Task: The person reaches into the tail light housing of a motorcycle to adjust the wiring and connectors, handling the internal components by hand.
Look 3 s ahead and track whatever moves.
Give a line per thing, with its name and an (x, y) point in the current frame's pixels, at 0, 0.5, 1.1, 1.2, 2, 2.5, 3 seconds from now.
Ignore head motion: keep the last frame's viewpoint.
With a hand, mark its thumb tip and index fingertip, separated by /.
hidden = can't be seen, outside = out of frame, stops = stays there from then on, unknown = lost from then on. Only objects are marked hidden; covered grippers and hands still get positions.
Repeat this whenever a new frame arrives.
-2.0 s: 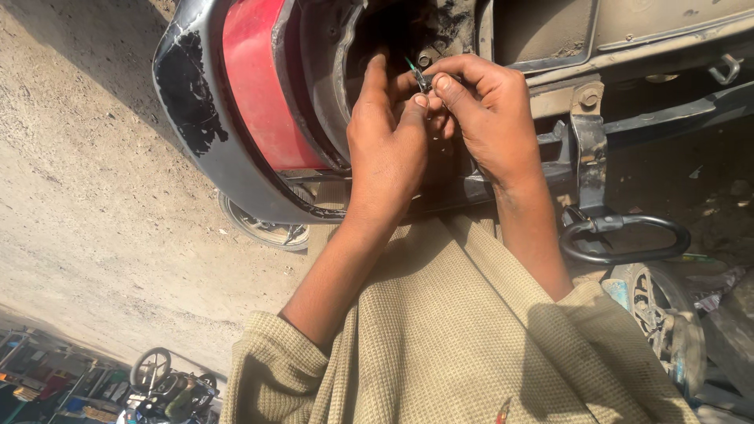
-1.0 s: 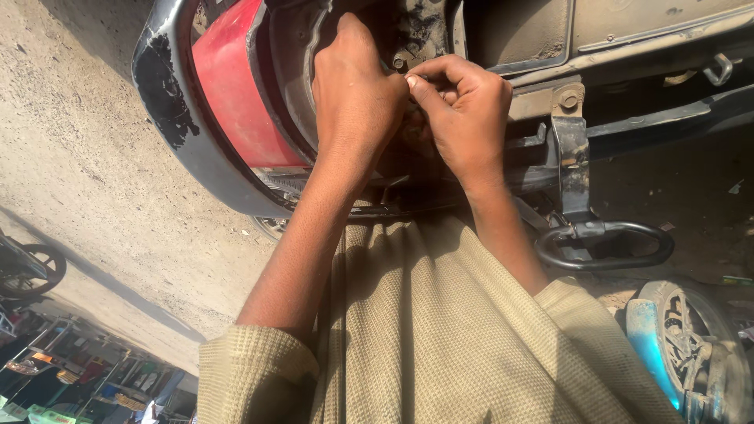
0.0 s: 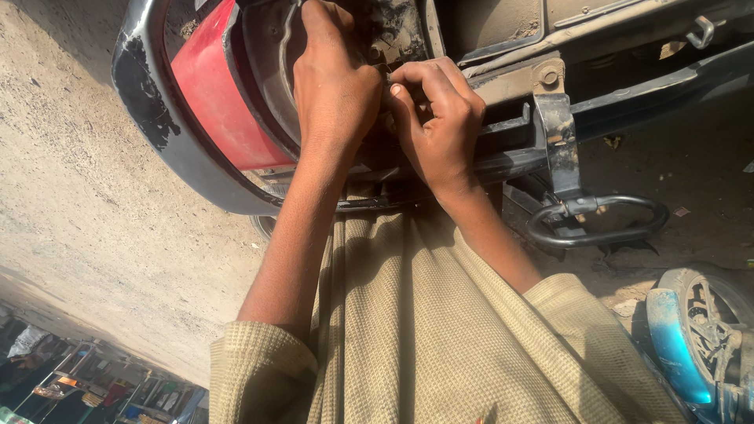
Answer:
green, blue and black wire bundle with connector: (386, 80) (363, 70) (336, 91) (343, 87) (342, 79) (354, 83) (345, 64)
left hand: (350, 64)/(336, 18) (350, 80)/(331, 31) (379, 179)/(373, 123) (378, 185)/(368, 132) (325, 92)/(323, 100) (335, 63)/(325, 76) unknown
right hand: (396, 80)/(400, 75) (384, 88)/(374, 71) (392, 72)/(351, 88) (387, 72)/(355, 89) (391, 44)/(354, 81) (358, 85)/(361, 56) (361, 46)/(353, 47)

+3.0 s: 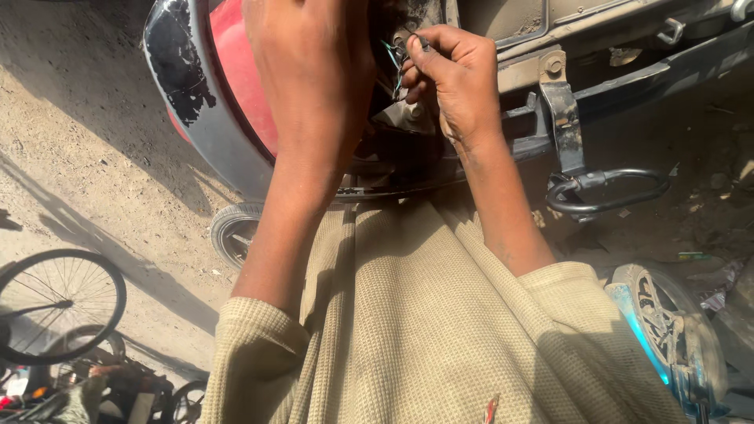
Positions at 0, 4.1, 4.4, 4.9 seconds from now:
right hand: (414, 44)/(405, 46) (420, 86)/(418, 77) (414, 86)/(414, 79) (446, 71)/(444, 80)

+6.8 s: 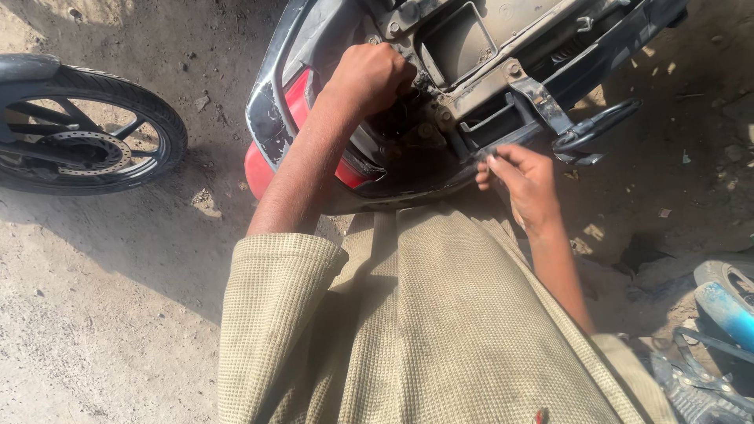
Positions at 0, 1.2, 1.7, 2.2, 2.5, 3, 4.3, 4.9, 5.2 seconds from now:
green, blue and black wire bundle with connector: hidden hidden (413, 109) (393, 91) (388, 95) (396, 92) (411, 93) (408, 97) (414, 108)
left hand: (394, 83)/(399, 86) (382, 59)/(395, 43) (388, 62)/(393, 60) (310, 68)/(299, 34) (300, 62)/(272, 30) (292, 58)/(266, 35) (275, 63)/(264, 48) (272, 66)/(260, 54) (280, 72)/(257, 49)
right hand: (493, 160)/(486, 157) (548, 234)/(556, 251) (448, 115)/(453, 102) (399, 104)/(397, 77) (395, 85)/(402, 85) (428, 69)/(429, 70) (421, 114)/(425, 113) (431, 110)/(426, 105) (427, 138)/(430, 122)

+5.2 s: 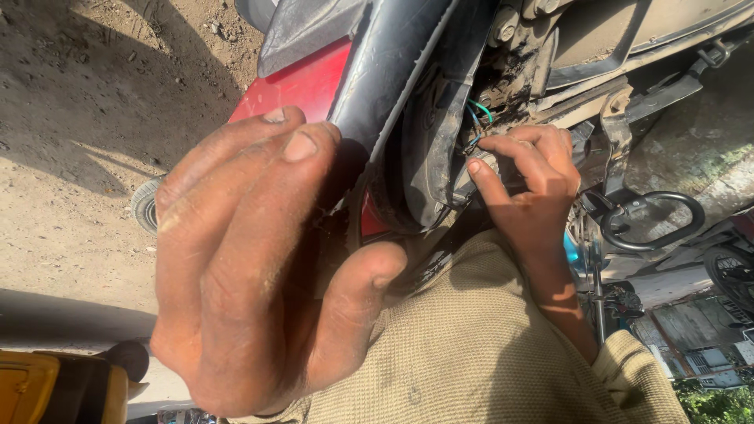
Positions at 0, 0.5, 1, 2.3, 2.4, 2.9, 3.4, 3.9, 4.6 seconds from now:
green, blue and black wire bundle with connector: (479, 124) (484, 123) (485, 118) (468, 115) (460, 123) (461, 138) (477, 144) (480, 134) hidden
left hand: (391, 251)/(295, 152) (397, 241)/(302, 155) (399, 236)/(300, 180) (347, 264)/(277, 276) (339, 259)/(269, 281) (323, 246)/(250, 266) (317, 231)/(248, 246) (343, 247)/(276, 279) (484, 147)/(490, 125)
right hand: (473, 161)/(486, 142) (486, 154)/(492, 149) (494, 138)/(498, 135) (493, 103)/(495, 105) (489, 109)/(486, 111) (464, 161)/(474, 147) (462, 177)/(483, 155) (466, 155)/(485, 144) (505, 159)/(508, 159)

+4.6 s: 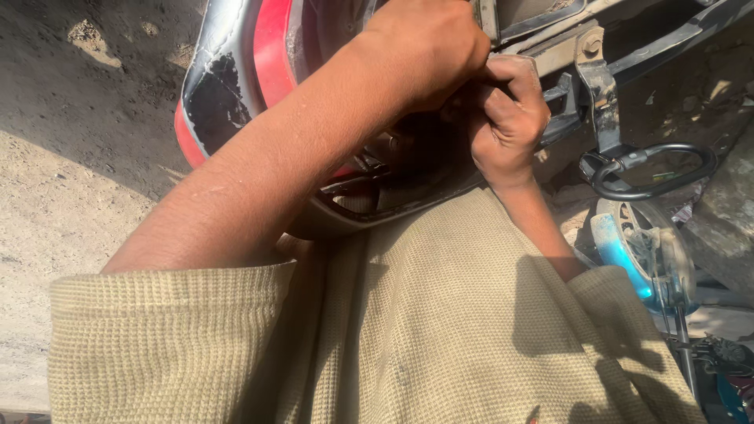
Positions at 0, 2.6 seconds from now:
left hand: (451, 90)/(454, 68) (456, 23)/(432, 25)
right hand: (469, 97)/(465, 91) (455, 84)/(453, 66)

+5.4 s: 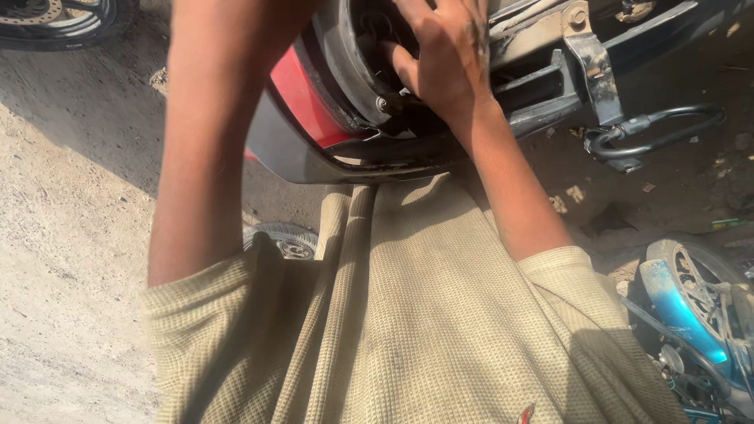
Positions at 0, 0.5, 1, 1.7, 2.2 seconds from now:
right hand: (400, 41)/outside outside (408, 33)/(398, 19) outside (333, 50)/outside

